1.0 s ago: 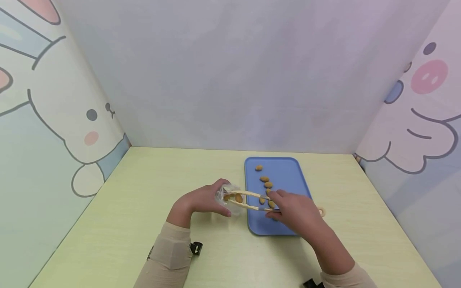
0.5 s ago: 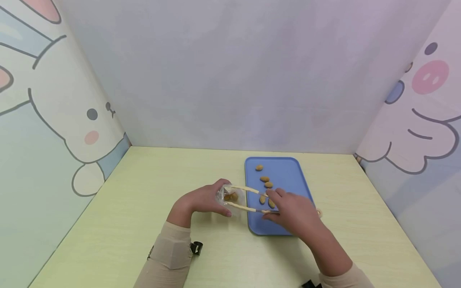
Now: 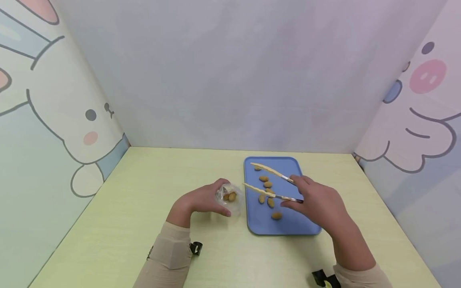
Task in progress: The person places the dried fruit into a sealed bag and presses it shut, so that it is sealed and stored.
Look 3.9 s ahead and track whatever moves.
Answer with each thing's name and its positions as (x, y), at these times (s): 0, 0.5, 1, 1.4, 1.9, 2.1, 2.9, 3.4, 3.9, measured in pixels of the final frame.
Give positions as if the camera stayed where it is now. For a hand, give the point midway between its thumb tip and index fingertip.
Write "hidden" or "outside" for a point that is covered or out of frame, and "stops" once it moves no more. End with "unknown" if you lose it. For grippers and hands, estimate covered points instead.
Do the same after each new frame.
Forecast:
cream-tipped tongs: (281, 186) (293, 185) (300, 187) (304, 193) (308, 200) (308, 201) (303, 211) (303, 215) (308, 214)
brown almond: (277, 216) (277, 216) (277, 216) (277, 216) (277, 216) (277, 216) (277, 216) (279, 214) (286, 209)
right hand: (288, 196) (302, 196) (311, 204) (316, 209) (318, 213) (319, 213) (316, 224) (318, 227) (324, 226)

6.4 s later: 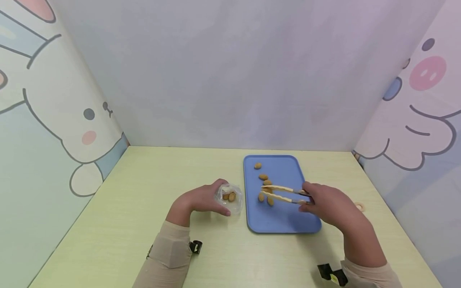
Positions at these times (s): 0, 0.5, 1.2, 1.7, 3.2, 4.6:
cream-tipped tongs: (292, 196) (286, 197) (275, 198) (265, 198) (278, 187) (296, 189)
brown almond: (267, 190) (260, 192) (249, 193) (240, 195) (226, 201) (226, 201)
right hand: (306, 210) (300, 210) (289, 211) (280, 211) (286, 196) (306, 197)

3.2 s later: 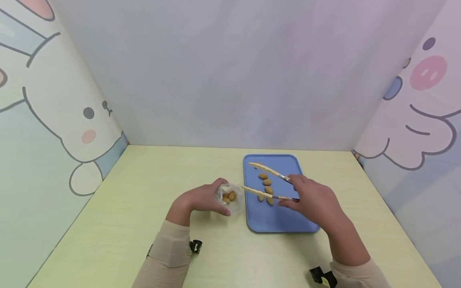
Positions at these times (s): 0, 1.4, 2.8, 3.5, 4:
cream-tipped tongs: (278, 186) (296, 188) (300, 200) stops
brown almond: (271, 201) (271, 201) (272, 198) (278, 194) (281, 192)
right hand: (286, 196) (306, 197) (310, 210) (313, 212) (314, 212)

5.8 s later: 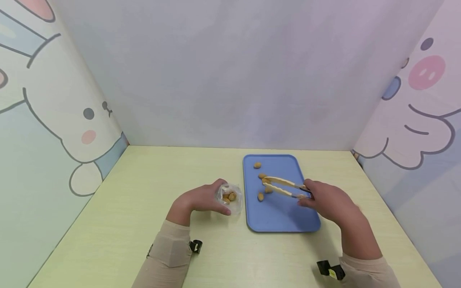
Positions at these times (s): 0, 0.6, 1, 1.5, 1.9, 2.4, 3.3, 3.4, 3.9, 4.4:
cream-tipped tongs: (294, 190) (285, 189) (280, 191) (272, 194) (265, 198) (260, 200) (280, 188) (281, 188) (286, 187) (291, 192)
brown almond: (267, 181) (258, 181) (252, 183) (244, 188) (238, 193) (232, 197) (233, 198) (233, 198) (233, 198) hidden
right hand: (305, 204) (298, 203) (292, 204) (284, 206) (278, 210) (271, 210) (290, 201) (290, 200) (295, 196) (301, 201)

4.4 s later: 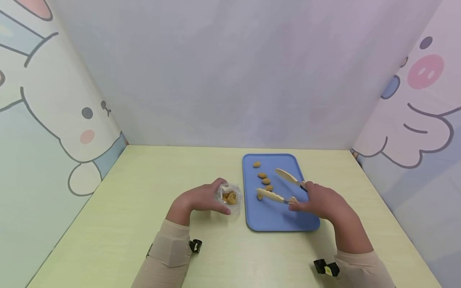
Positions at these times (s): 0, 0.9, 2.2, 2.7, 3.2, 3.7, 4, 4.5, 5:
cream-tipped tongs: (290, 191) (293, 194) (298, 193) (297, 188) (294, 183) (289, 183) (283, 185) (273, 189) (263, 194)
brown almond: (269, 188) (270, 187) (278, 183) (274, 178) (270, 172) (264, 171) (257, 173) (247, 179) (237, 187)
right hand: (300, 200) (303, 205) (308, 205) (307, 201) (305, 198) (300, 197) (295, 199) (286, 204) (276, 209)

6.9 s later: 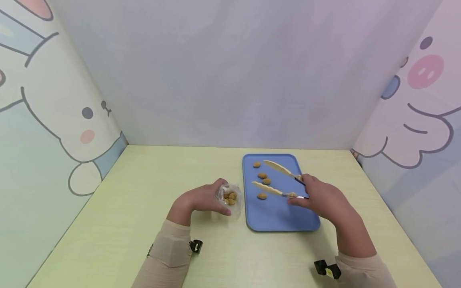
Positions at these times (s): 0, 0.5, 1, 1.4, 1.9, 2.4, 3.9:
cream-tipped tongs: (287, 184) (287, 190) (286, 196) (286, 199) (285, 200) (286, 196) (274, 191)
brown almond: (261, 196) (261, 196) (261, 196) (261, 196) (263, 195) (265, 188) (248, 181)
right hand: (298, 198) (298, 200) (297, 209) (297, 210) (297, 211) (297, 208) (287, 206)

